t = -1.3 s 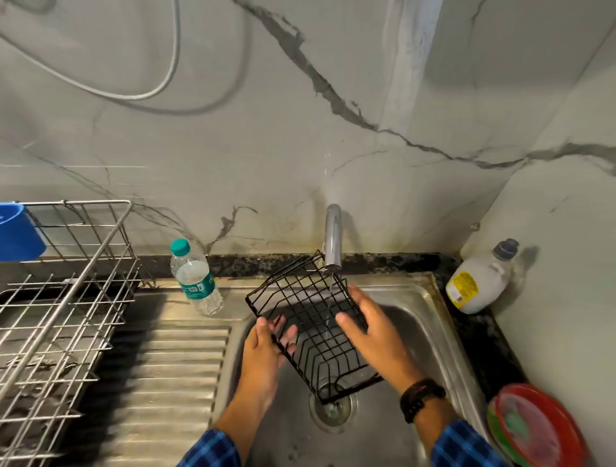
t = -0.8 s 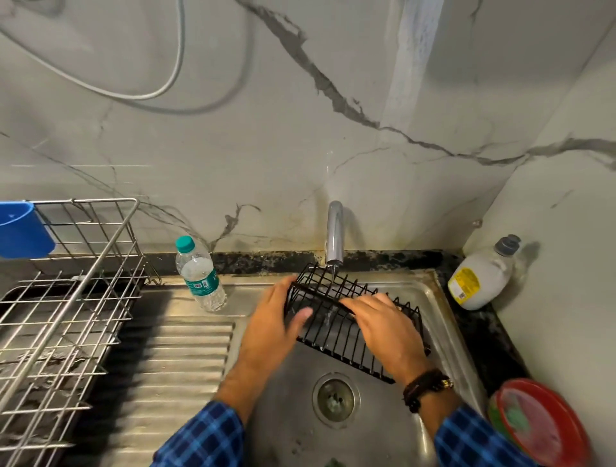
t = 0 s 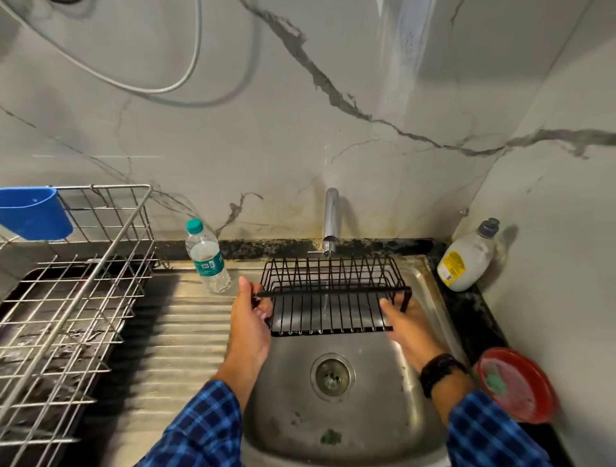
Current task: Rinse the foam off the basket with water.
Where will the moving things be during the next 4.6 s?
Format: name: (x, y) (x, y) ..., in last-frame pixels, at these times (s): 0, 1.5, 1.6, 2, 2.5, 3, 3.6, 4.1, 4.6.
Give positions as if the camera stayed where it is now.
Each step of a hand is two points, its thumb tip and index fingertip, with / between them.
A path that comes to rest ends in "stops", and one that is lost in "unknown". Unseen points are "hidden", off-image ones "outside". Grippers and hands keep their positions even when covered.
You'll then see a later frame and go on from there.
black wire basket: (332, 295) (353, 230) (352, 232) (345, 228) (341, 236) (337, 235) (333, 264) (312, 319) (320, 343)
left hand: (246, 278)/(259, 286) (302, 214)/(303, 241) (300, 215)/(300, 241) (293, 216)/(293, 245) (289, 228)/(288, 252) (283, 222)/(280, 250) (280, 250)/(275, 276) (233, 271)/(239, 302) (234, 295)/(243, 292)
right hand: (380, 299)/(382, 295) (317, 299)/(329, 275) (301, 310)/(310, 281) (317, 290)/(331, 265) (353, 287)/(378, 270) (355, 278)/(376, 260) (303, 329)/(307, 300) (389, 320)/(391, 303) (401, 296)/(383, 300)

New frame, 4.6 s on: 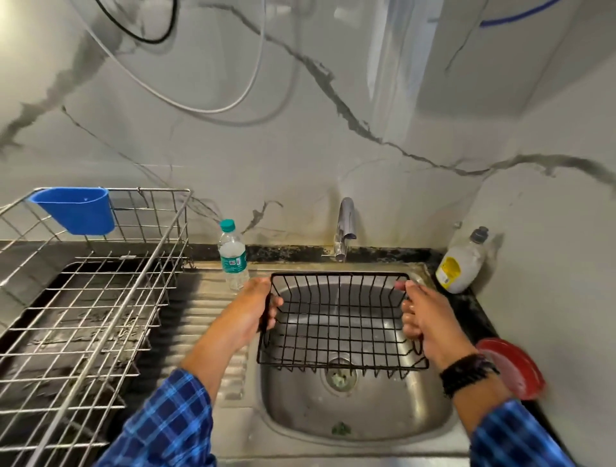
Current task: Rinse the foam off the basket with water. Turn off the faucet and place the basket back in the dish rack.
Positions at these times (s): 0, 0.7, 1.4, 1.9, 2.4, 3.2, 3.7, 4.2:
black wire basket: (342, 323) (349, 303) (330, 318) (386, 352) hidden hidden hidden hidden
left hand: (267, 281)/(274, 280) (256, 292)/(272, 297) (248, 291)/(265, 296) (286, 308)/(303, 322) unknown
right hand: (410, 284)/(394, 288) (432, 291)/(411, 292) (422, 302)/(408, 315) (480, 324)/(462, 341) unknown

